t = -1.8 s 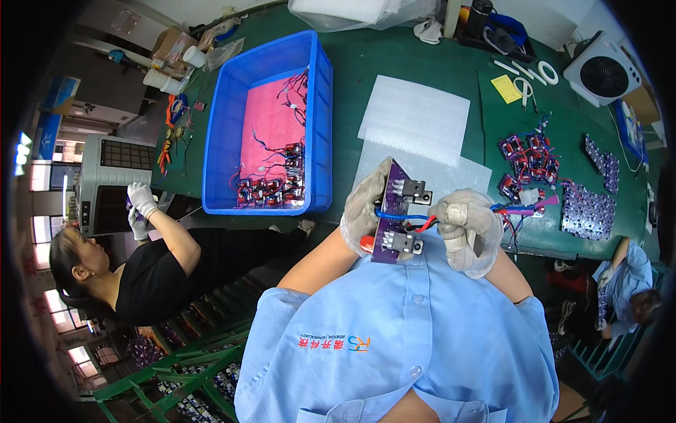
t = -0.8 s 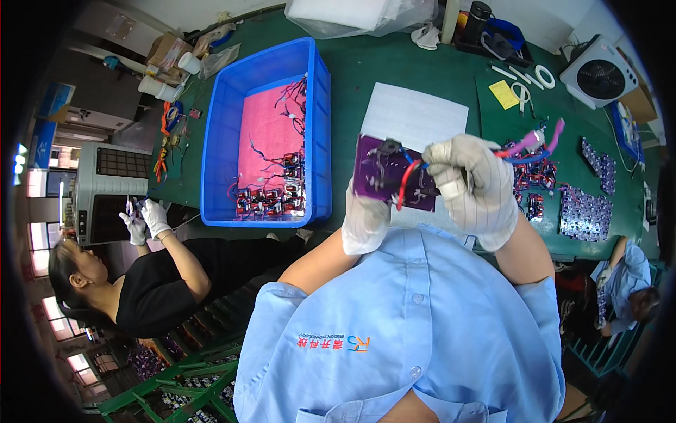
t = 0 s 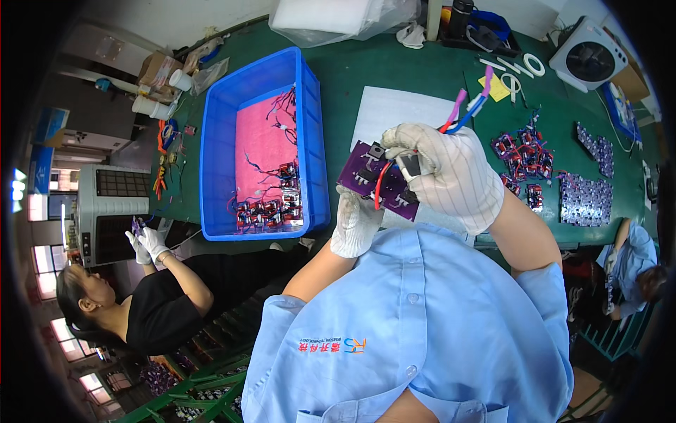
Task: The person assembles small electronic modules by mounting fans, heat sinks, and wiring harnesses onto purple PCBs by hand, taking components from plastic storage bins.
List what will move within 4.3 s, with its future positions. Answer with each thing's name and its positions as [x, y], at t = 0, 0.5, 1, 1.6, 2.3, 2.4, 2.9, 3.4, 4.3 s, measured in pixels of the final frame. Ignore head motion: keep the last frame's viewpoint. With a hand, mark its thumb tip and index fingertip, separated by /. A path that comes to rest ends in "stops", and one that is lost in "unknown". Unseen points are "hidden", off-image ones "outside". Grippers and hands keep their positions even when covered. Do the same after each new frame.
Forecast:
purple circuit board with wires: [380, 180] [385, 181] [393, 156] [382, 164] [396, 209] [396, 212] [404, 166] [429, 211] [427, 194]
left hand: [371, 187]/[376, 160] [410, 208]/[363, 158] [369, 147]/[413, 165] [364, 142]/[376, 141] [402, 186]/[410, 184] [399, 179]/[412, 184] [369, 134]/[420, 144] [429, 177]/[435, 195] [387, 201]/[403, 188]
right hand: [403, 159]/[394, 141] [407, 143]/[393, 143] [415, 136]/[408, 127] [412, 160]/[402, 139] [394, 183]/[387, 176] [397, 190]/[385, 182] [497, 134]/[488, 127] [400, 125]/[394, 108] [441, 166]/[445, 170]

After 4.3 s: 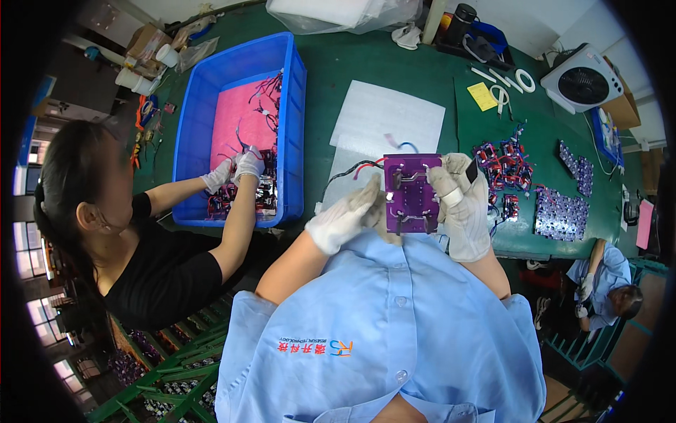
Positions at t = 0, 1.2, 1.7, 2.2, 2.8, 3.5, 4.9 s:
purple circuit board with wires: [412, 194] [396, 165] [400, 169] [398, 173] [376, 179] [344, 191] [272, 139]
left hand: [370, 196]/[385, 185] [383, 185]/[370, 146] [361, 178]/[365, 152] [312, 161]/[365, 150] [289, 174]/[346, 157] [280, 167]/[337, 170] [272, 128]/[269, 136]
right hand: [433, 167]/[435, 171] [410, 194]/[414, 161] [440, 173]/[421, 157] [469, 180]/[416, 159] [394, 223]/[396, 171] [366, 196]/[355, 172] [371, 132]/[367, 136]

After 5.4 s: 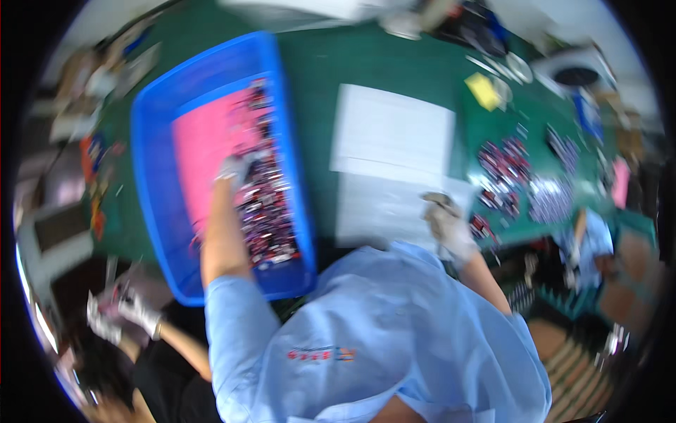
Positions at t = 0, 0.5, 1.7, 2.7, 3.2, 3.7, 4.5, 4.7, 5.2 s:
purple circuit board with wires: [481, 227] [479, 225] [470, 261] [223, 139] [240, 135] [233, 134] [219, 135] stops
purple circuit board with wires: [491, 197] [491, 197] [485, 193] [493, 202] [466, 167] [334, 135] [210, 166] [171, 127] [237, 100]
left hand: [261, 155]/[251, 166] [273, 196]/[265, 209] [468, 251]/[450, 249] [222, 120]/[222, 138] [247, 123]/[239, 136] [235, 133]/[243, 121] [201, 146]/[210, 153] [149, 113]/[157, 121] [232, 80]/[229, 87]
right hand: [433, 210]/[426, 201] [486, 248]/[491, 248] [488, 208]/[487, 206] [519, 217]/[515, 209] [504, 187]/[500, 180] [411, 146]/[383, 132] [254, 168]/[248, 132] [275, 93]/[279, 74] [256, 87]/[255, 81]

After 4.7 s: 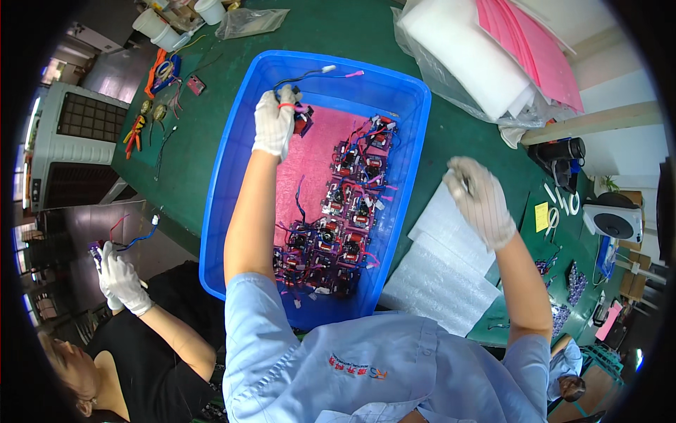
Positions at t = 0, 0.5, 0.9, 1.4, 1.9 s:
purple circuit board with wires: [298, 119] [357, 128] [362, 131] [334, 128] hidden
left hand: [287, 90]/[286, 103] [364, 107]/[354, 110] [376, 115]/[368, 114] [337, 134]/[344, 119] [354, 90]/[347, 66]
right hand: [446, 179]/[452, 162] [409, 146]/[410, 139] [488, 215]/[489, 211] [482, 266]/[485, 265] [489, 340]/[491, 340]

